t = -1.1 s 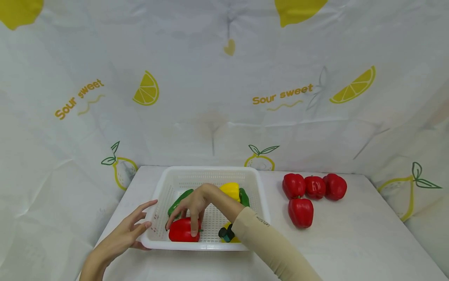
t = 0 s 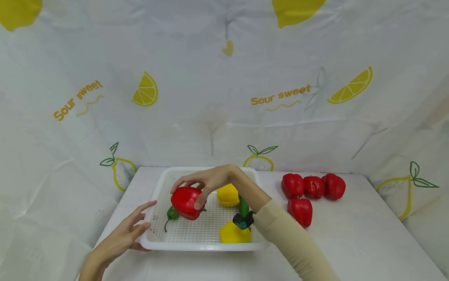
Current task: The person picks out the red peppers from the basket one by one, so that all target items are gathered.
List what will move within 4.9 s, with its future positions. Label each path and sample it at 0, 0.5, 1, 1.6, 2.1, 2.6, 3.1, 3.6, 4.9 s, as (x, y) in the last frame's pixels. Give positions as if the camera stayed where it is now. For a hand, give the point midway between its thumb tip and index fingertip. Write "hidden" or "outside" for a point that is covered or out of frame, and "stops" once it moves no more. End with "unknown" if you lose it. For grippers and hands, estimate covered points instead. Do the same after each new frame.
red bell pepper: (187, 202) (202, 193) (222, 187) (253, 182) (278, 181) (289, 180) (291, 178) (290, 179) (299, 182)
right hand: (189, 203) (203, 192) (223, 184) (257, 181) (281, 179) (296, 178) (300, 175) (303, 175) (304, 172)

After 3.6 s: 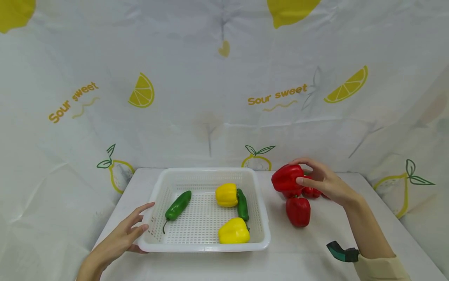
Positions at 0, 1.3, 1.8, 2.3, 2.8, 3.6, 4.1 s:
red bell pepper: (288, 179) (297, 181) (305, 182) (317, 189) (323, 201) (323, 211) (322, 210)
right hand: (300, 174) (301, 172) (305, 182) (319, 189) (327, 201) (324, 210) (324, 210)

